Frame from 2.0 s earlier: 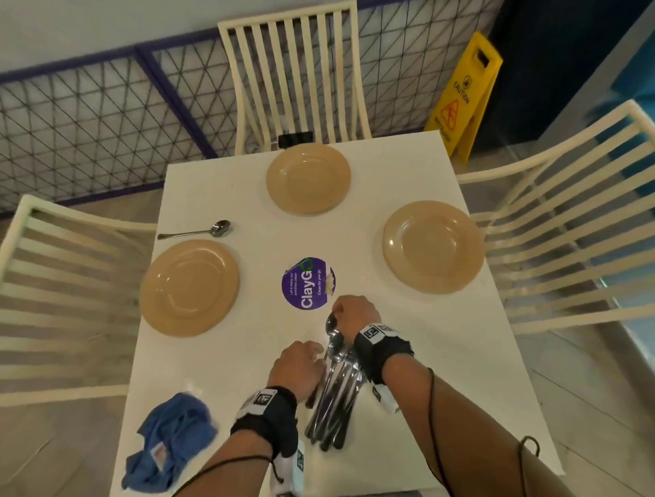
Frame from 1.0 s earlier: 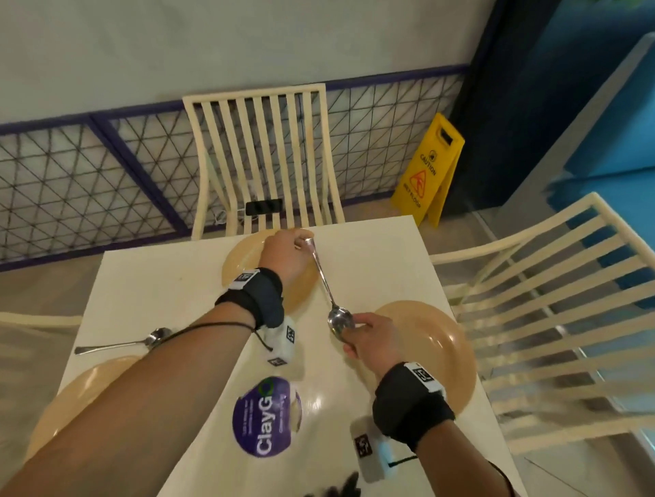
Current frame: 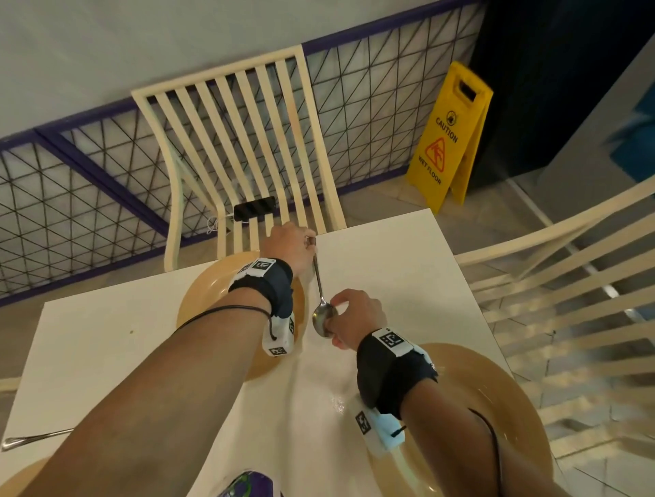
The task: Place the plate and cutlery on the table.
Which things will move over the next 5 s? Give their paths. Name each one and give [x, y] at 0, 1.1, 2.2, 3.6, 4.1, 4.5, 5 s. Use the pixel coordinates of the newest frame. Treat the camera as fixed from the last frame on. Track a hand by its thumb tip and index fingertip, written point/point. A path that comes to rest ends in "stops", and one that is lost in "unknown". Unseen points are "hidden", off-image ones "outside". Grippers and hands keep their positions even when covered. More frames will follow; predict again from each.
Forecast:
left hand: [315, 244]/[316, 235] outside outside outside outside outside outside
right hand: [331, 323]/[327, 306] outside outside outside outside outside outside

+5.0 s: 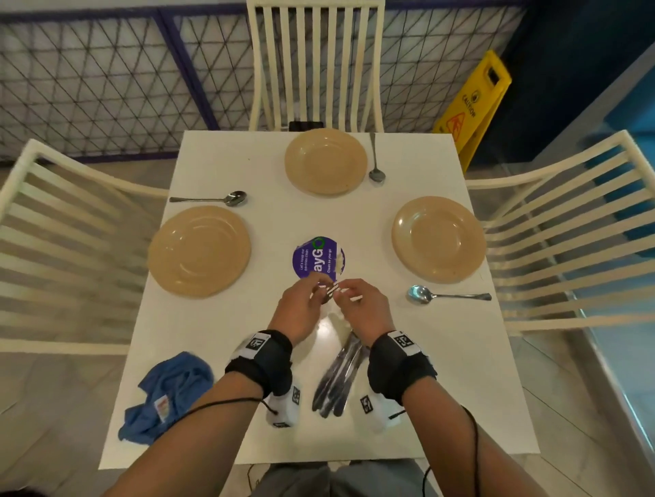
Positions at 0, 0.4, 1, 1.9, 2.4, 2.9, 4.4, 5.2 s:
metal fork: [327, 293] [287, 322] [203, 313] [197, 304] [191, 304] stops
metal table knife: hidden hidden hidden hidden [339, 354] [344, 353] [279, 313] [233, 308]
left hand: [321, 290]/[332, 285] [263, 336]/[269, 329] [159, 321]/[166, 313] [152, 305]/[157, 295] [301, 331]/[307, 325] [333, 367]/[332, 357] [265, 315]/[269, 313] [169, 341]/[174, 318]
right hand: [331, 291]/[332, 288] [321, 308]/[319, 312] [239, 319]/[239, 319] [238, 309]/[240, 309] [386, 304]/[381, 309] [373, 300]/[373, 294] [281, 313]/[277, 304] [231, 301]/[226, 303]

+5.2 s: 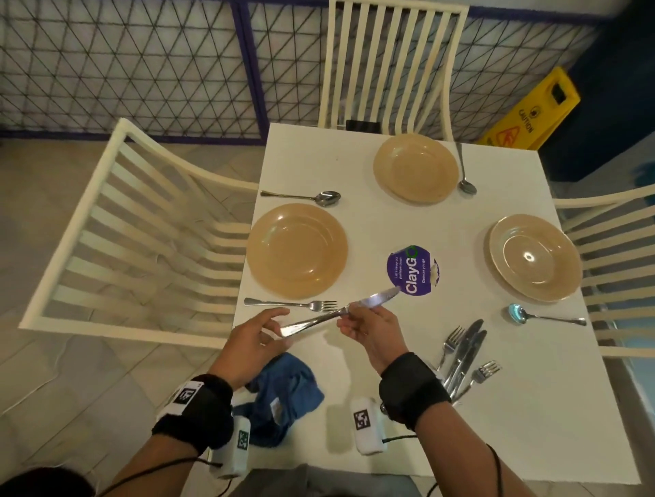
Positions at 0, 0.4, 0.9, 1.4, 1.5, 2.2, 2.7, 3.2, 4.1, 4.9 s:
metal table knife: [336, 313] [303, 329] [288, 329] stops
metal fork: [445, 354] [445, 354] [445, 354] [445, 354] [445, 354] [445, 354] [449, 372] [446, 357] [396, 202] [365, 148]
left hand: [287, 343]/[292, 320] [258, 343]/[263, 334] [245, 329]/[250, 320] [247, 328]/[251, 318] [247, 328]/[251, 317] [342, 320]/[348, 307] [460, 332]/[466, 314] [442, 310]/[447, 310] [369, 232]/[376, 211] [366, 164]/[368, 162]
right hand: [351, 308]/[347, 309] [335, 324]/[333, 325] [330, 330]/[333, 336] [335, 326]/[342, 326] [335, 324]/[342, 325] [427, 333]/[428, 332] [493, 350]/[493, 348] [469, 348]/[467, 344] [411, 183]/[412, 184] [363, 152]/[366, 151]

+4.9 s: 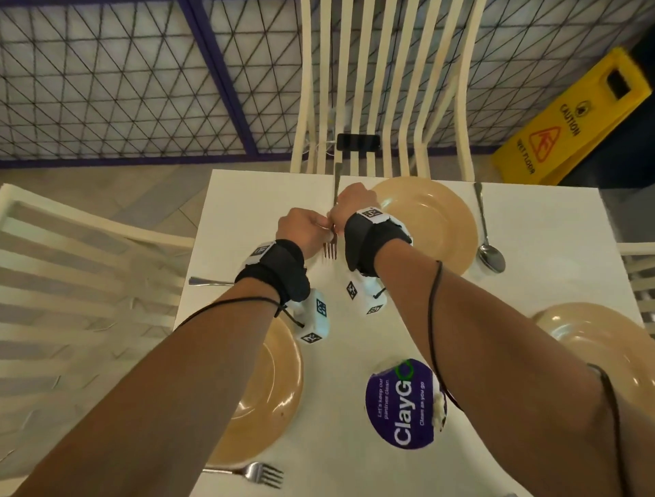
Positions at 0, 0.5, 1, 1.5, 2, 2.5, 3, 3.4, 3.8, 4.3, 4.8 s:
metal table knife: outside outside outside outside outside outside outside [432, 466] [328, 346] [286, 224] [299, 216]
left hand: [334, 235]/[337, 232] [318, 232]/[320, 233] [319, 230]/[321, 234] [345, 235]/[349, 230] outside outside outside outside/[418, 479] [305, 319]/[324, 311] [285, 195]/[288, 183] [309, 201]/[305, 180]
right hand: [333, 213]/[338, 210] [317, 212]/[334, 197] [323, 212]/[336, 198] [352, 207]/[360, 200] [502, 482]/[501, 465] outside/[506, 484] [475, 470]/[479, 453] [455, 398]/[427, 419] [375, 388]/[371, 370] [287, 267]/[286, 265] [292, 250]/[299, 248]

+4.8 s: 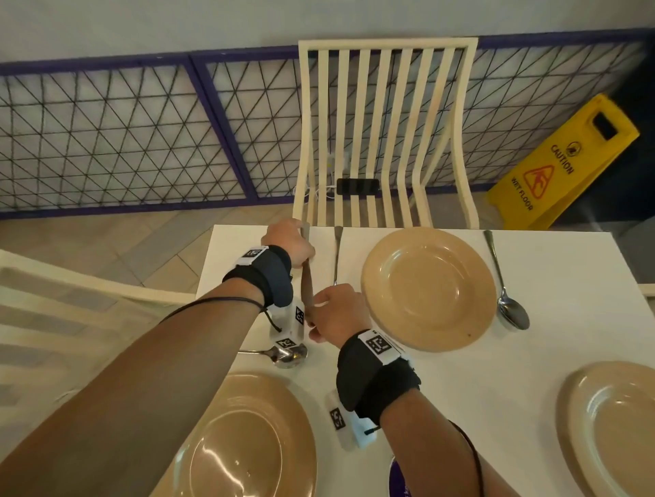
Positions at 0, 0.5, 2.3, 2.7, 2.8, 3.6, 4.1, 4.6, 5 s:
left hand: [315, 257]/[310, 234] [317, 255]/[315, 233] [308, 292]/[304, 287] [312, 292]/[303, 292] [314, 292]/[305, 286] outside outside outside outside

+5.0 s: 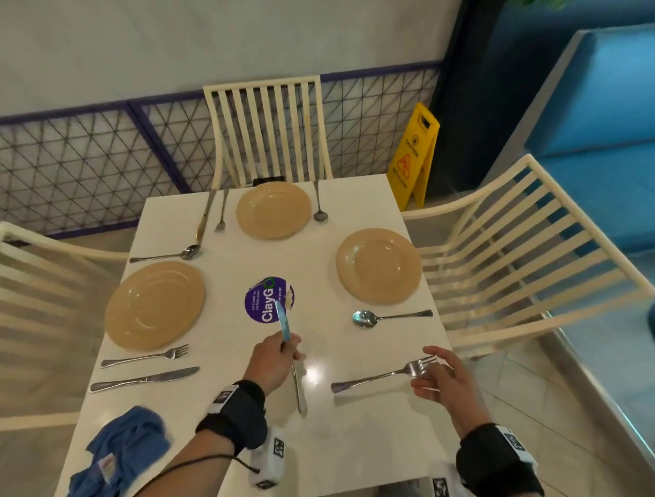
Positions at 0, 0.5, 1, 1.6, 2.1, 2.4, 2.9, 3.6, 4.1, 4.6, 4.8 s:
metal fork: [385, 375] [429, 306] [401, 281] [371, 207] [367, 216] [366, 221] stops
metal table knife: [291, 356] [337, 305] [375, 225] [325, 190] [332, 205] [333, 209] [332, 212] [354, 162] [372, 167] [371, 193] [371, 201]
left hand: [291, 340]/[300, 344] [340, 303]/[347, 302] [392, 233]/[386, 225] [337, 200]/[336, 201] [338, 220]/[338, 217] [337, 223]/[337, 222] [340, 225]/[338, 224] [346, 150]/[353, 157] [360, 161]/[361, 158] [357, 193]/[356, 188] [355, 200]/[354, 198]
right hand: [431, 369]/[422, 354] [459, 281]/[446, 280] [389, 247]/[381, 235] [391, 219]/[391, 219] [391, 217]/[383, 219] [390, 219]/[382, 223] [390, 219]/[384, 223] [374, 187]/[370, 186] [395, 188]/[389, 184] [403, 201]/[396, 200] [401, 205]/[394, 205]

